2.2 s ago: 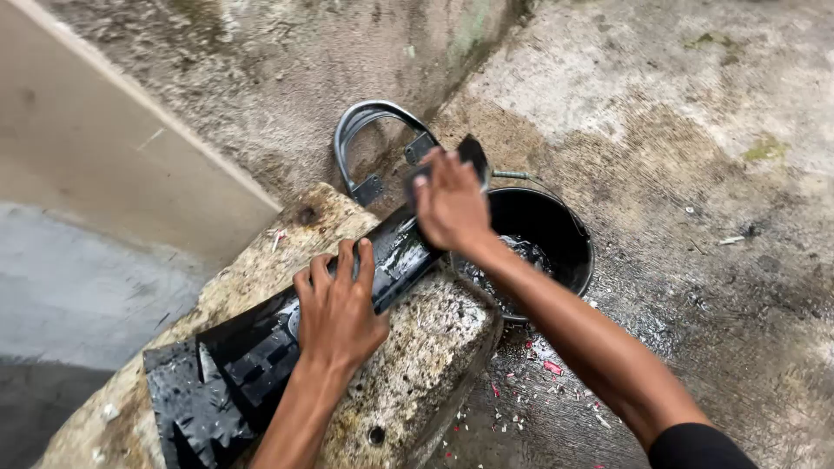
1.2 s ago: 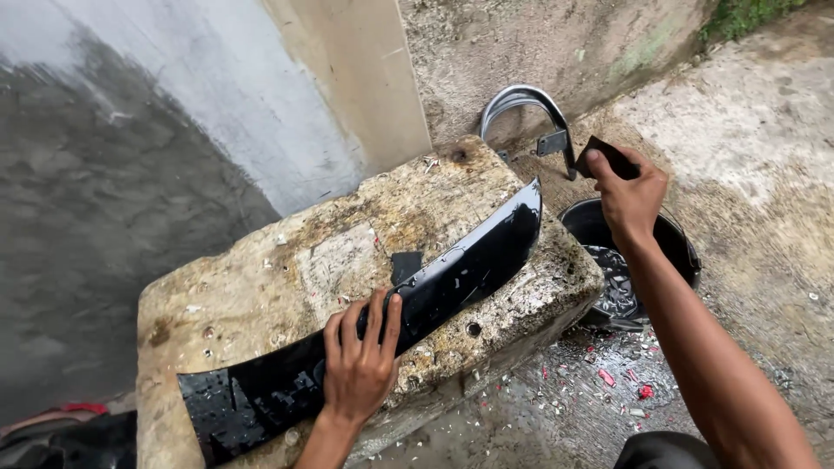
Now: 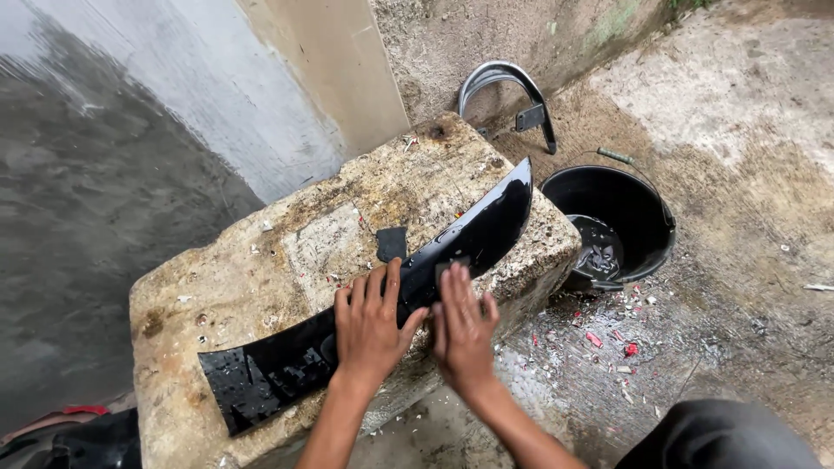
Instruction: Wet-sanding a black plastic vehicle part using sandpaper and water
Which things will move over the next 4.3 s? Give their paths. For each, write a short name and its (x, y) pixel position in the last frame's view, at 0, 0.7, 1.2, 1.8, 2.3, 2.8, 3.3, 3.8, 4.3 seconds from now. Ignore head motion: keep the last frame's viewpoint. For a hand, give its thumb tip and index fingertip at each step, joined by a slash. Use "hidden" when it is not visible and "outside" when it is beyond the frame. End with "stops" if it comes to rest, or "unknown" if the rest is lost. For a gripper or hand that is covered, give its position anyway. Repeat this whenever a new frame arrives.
dark gray sandpaper piece: (451, 274) (467, 256) (462, 261) (457, 274) (470, 257) (472, 249) (469, 253) (459, 276) (454, 282)
left hand: (427, 308)/(392, 258) (422, 325)/(389, 265) (421, 321)/(389, 263) stops
right hand: (435, 305)/(448, 271) (446, 281)/(462, 249) (440, 287)/(455, 256) (438, 300)/(446, 265) (453, 278)/(462, 246) (453, 269)/(463, 238) (449, 277)/(461, 246) (439, 302)/(448, 268) (435, 307)/(443, 275)

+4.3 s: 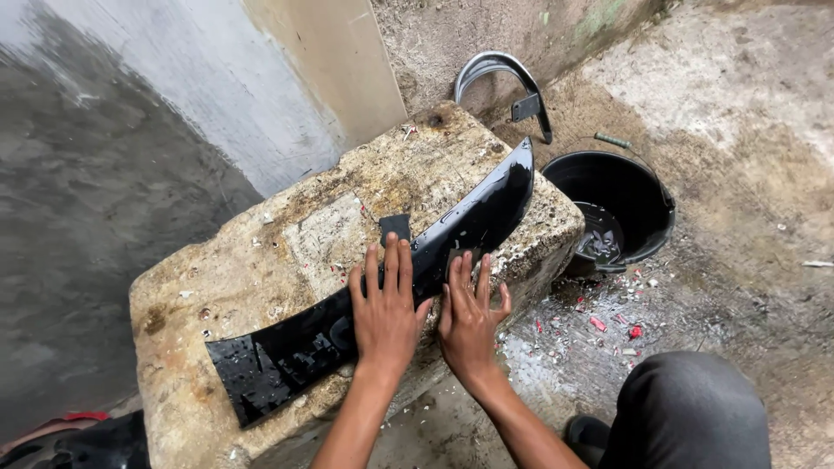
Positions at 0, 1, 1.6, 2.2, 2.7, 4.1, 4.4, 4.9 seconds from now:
dark gray sandpaper piece: (464, 263) (478, 242) (476, 242) (471, 253) (484, 228) (477, 225) stops
right hand: (444, 289)/(454, 256) (463, 262)/(470, 231) (459, 267)/(467, 232) (456, 278)/(461, 244) (467, 248)/(474, 216) (461, 247)/(468, 215) (462, 236)/(470, 205) (461, 240)/(470, 208)

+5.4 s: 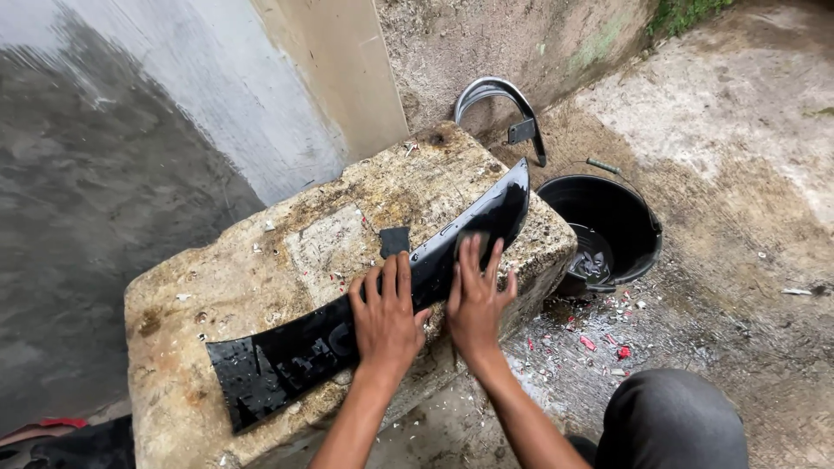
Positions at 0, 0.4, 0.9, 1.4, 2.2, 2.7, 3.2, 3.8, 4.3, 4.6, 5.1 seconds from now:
dark gray sandpaper piece: (472, 245) (475, 237) (468, 259) (467, 264) (460, 277) (461, 271) (476, 249) (477, 255) (457, 277) (480, 250) (473, 271)
right hand: (455, 269)/(462, 237) (460, 257)/(465, 226) (452, 285)/(457, 250) (456, 286)/(461, 253) (445, 303)/(457, 269) (447, 292)/(454, 260) (463, 269)/(469, 238) (458, 276)/(471, 245) (440, 302)/(451, 268) (461, 270)/(474, 239) (452, 292)/(465, 261)

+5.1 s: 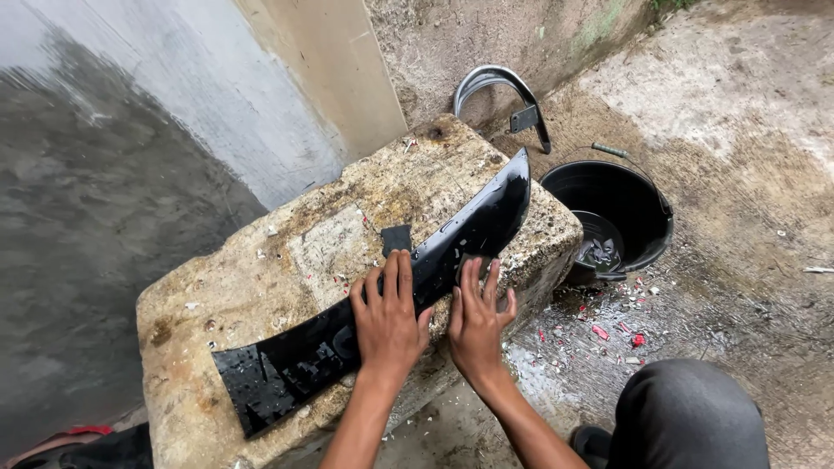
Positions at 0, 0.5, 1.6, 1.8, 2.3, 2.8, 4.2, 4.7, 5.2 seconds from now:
dark gray sandpaper piece: (474, 268) (483, 253) (517, 243) (512, 258) (513, 267) (479, 259) (467, 262) (454, 283) (463, 272)
left hand: (427, 309)/(405, 253) (426, 310)/(405, 255) (436, 303)/(398, 249) (438, 303)/(401, 251) (440, 301)/(404, 252) stops
right hand: (454, 290)/(466, 258) (468, 267)/(478, 237) (527, 241)/(538, 229) (518, 254)/(530, 234) (497, 251)/(503, 254) (476, 233)/(485, 236) (470, 236)/(479, 243) (459, 260)/(468, 268) (468, 245)/(477, 250)

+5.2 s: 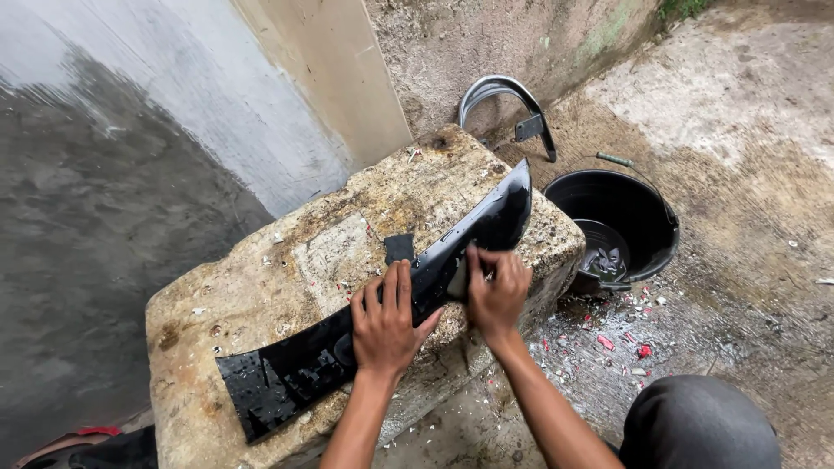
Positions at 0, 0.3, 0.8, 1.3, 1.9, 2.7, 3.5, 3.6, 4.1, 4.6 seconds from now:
dark gray sandpaper piece: (464, 278) (455, 290) (467, 276) (477, 250) (461, 289) (461, 288) (465, 285) (476, 269) (488, 244) (479, 257)
right hand: (469, 251)/(478, 256) (462, 268)/(471, 275) (471, 248)/(479, 251) (475, 226)/(484, 225) (464, 267)/(471, 265) (466, 264)/(470, 264) (471, 261)/(476, 261) (474, 246)/(479, 245) (479, 223)/(488, 222) (477, 235)/(481, 235)

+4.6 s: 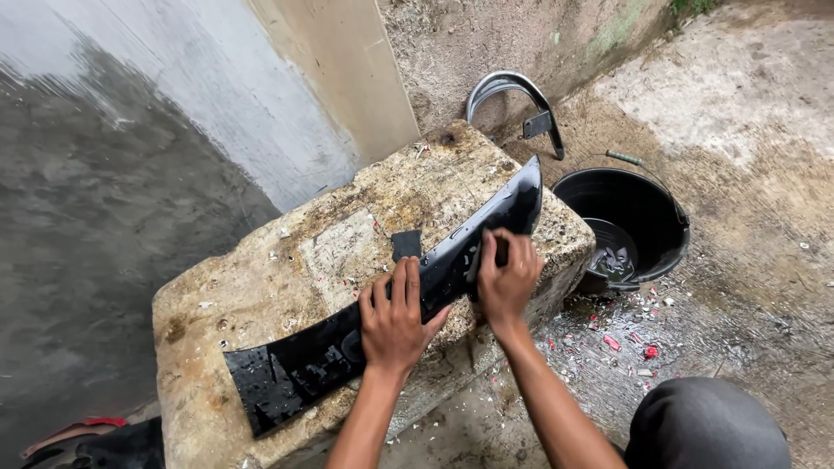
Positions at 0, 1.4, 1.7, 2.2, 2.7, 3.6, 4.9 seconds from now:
dark gray sandpaper piece: (487, 257) (488, 261) (478, 282) (485, 265) (495, 241) (498, 240) (500, 258)
right hand: (486, 234)/(489, 234) (487, 238)/(490, 237) (484, 258)/(488, 256) (483, 244)/(489, 242) (485, 218)/(493, 219) (488, 219)/(494, 219) (488, 235)/(502, 243)

